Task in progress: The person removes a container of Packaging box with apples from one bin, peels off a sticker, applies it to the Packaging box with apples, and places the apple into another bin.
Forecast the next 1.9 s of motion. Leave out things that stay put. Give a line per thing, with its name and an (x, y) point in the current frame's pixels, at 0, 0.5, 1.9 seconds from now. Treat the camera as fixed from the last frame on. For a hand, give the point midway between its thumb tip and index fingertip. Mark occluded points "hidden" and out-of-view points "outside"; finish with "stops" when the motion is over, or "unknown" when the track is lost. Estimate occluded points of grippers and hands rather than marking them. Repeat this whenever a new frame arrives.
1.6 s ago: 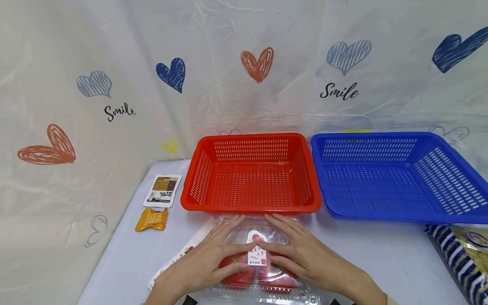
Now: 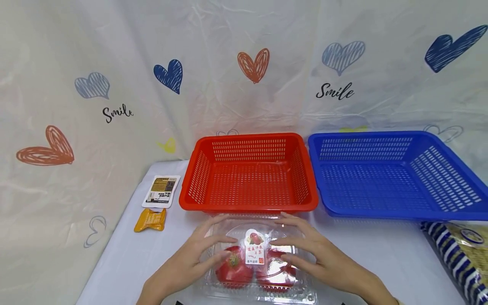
left hand: (241, 249) (221, 232) (218, 232)
right hand: (284, 252) (313, 230) (305, 233)

